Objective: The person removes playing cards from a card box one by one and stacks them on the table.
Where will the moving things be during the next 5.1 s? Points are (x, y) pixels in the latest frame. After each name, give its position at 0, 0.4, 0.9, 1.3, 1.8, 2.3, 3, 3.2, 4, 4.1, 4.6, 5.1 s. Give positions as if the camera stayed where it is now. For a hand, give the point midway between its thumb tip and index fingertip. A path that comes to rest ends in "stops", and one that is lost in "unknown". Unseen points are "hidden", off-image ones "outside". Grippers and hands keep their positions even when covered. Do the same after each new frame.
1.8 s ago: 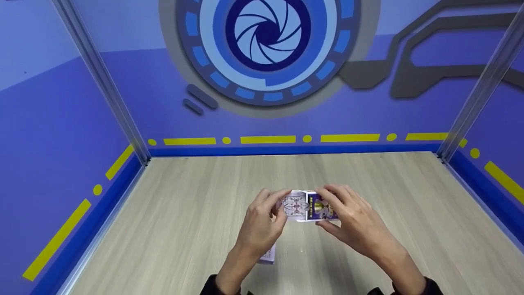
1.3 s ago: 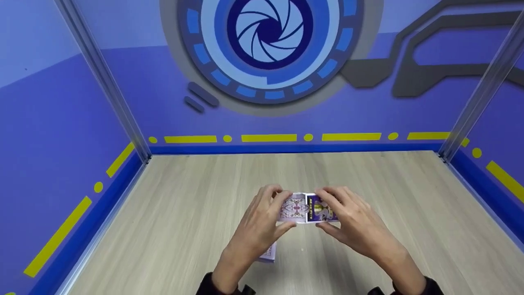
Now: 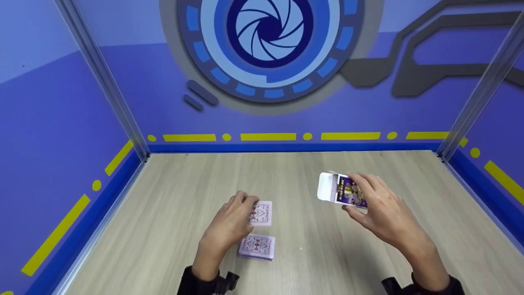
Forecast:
purple card box: (349, 191) (348, 192) (348, 192) (348, 193) (348, 193) (348, 195) (344, 196) (338, 198) (317, 211) (317, 212) (315, 214) (320, 209)
patterned playing card: (255, 213) (259, 232) (259, 243) (259, 246) stops
left hand: (257, 215) (258, 233) (258, 241) (256, 246) (260, 249) (265, 252) (289, 209) (294, 211) (300, 210) (300, 211) (299, 211) (293, 205)
right hand: (349, 195) (347, 196) (347, 196) (347, 196) (347, 197) (346, 198) (343, 199) (337, 202) (316, 216) (315, 217) (314, 217) (317, 214)

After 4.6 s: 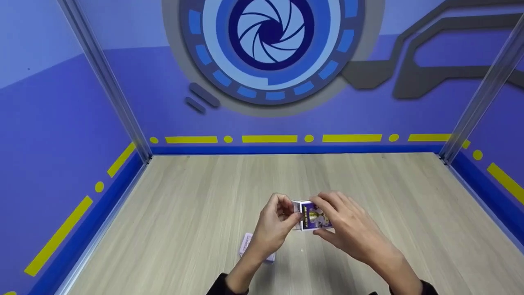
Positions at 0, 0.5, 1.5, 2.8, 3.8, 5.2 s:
purple card box: (316, 216) (321, 211) (323, 212) (347, 195) stops
patterned playing card: (296, 216) (293, 211) (294, 212) (259, 234) (261, 247) (261, 249)
left hand: (299, 213) (293, 207) (299, 220) (261, 239) (261, 247) (267, 253)
right hand: (315, 219) (318, 216) (320, 216) (346, 198) stops

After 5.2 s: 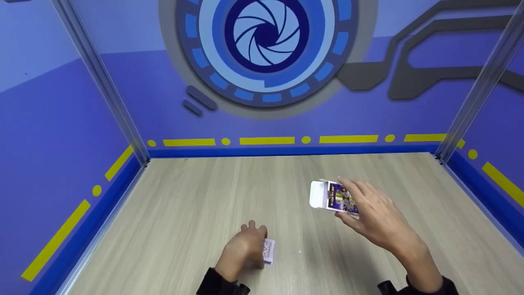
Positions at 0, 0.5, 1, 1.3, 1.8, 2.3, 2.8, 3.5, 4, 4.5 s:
purple card box: (341, 197) (337, 199) (320, 209) (314, 213) (312, 216) (317, 212) (322, 208) (321, 209) (336, 200) (343, 197)
patterned playing card: hidden hidden hidden hidden (291, 216) (293, 212) (290, 208) (290, 210) (271, 207) (261, 220)
left hand: (265, 255) (274, 214) (296, 209) (296, 211) (295, 216) (290, 208) (288, 206) (294, 214) (274, 209) (262, 221)
right hand: (340, 200) (337, 202) (317, 214) (312, 218) (311, 220) (315, 216) (319, 213) (319, 214) (335, 204) (342, 201)

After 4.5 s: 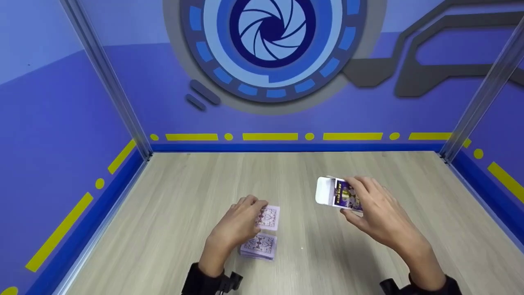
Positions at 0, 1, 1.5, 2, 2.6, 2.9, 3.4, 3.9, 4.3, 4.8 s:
purple card box: (347, 194) (349, 194) (350, 194) (350, 195) (349, 195) (348, 195) (344, 197) (324, 205) (318, 209) (316, 212)
patterned playing card: (264, 216) (262, 239) (261, 244) stops
left hand: (265, 217) (263, 240) (260, 244) (263, 250) (266, 250) (269, 245) (269, 203) (294, 205) (299, 208) (299, 212)
right hand: (346, 199) (347, 199) (348, 199) (347, 199) (346, 200) (346, 200) (341, 202) (322, 208) (315, 214) (312, 217)

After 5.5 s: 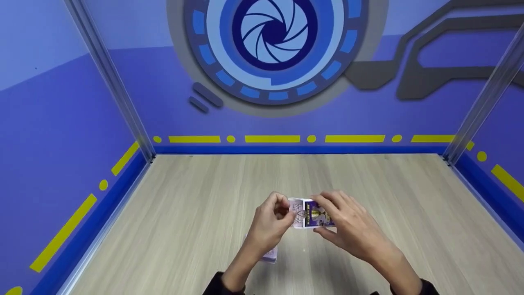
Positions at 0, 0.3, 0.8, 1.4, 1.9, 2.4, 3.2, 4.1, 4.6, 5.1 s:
purple card box: (318, 213) (324, 209) (323, 211) (331, 204) (345, 196) (347, 194) (345, 196) stops
patterned playing card: (296, 213) (292, 208) (292, 210) (277, 205) (259, 208) (265, 224) (263, 241) (262, 247) stops
left hand: (295, 213) (290, 204) (296, 216) (281, 209) (264, 211) (268, 226) (268, 243) (266, 252) (277, 252) (277, 253)
right hand: (316, 218) (319, 214) (319, 215) (329, 208) (343, 200) (345, 200) (343, 201) stops

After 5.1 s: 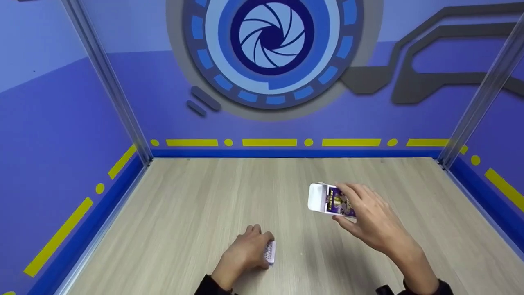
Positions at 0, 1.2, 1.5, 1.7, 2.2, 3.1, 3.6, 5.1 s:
purple card box: (340, 201) (314, 216) (308, 220) (306, 222) (307, 220) (313, 218) (325, 209) (350, 195)
patterned playing card: hidden hidden hidden hidden (288, 221) (285, 222) (283, 213) (258, 245)
left hand: (274, 257) (296, 220) (294, 220) (292, 221) (290, 220) (298, 226) (285, 216) (257, 248)
right hand: (338, 205) (313, 220) (307, 224) (305, 226) (307, 224) (311, 222) (323, 213) (349, 199)

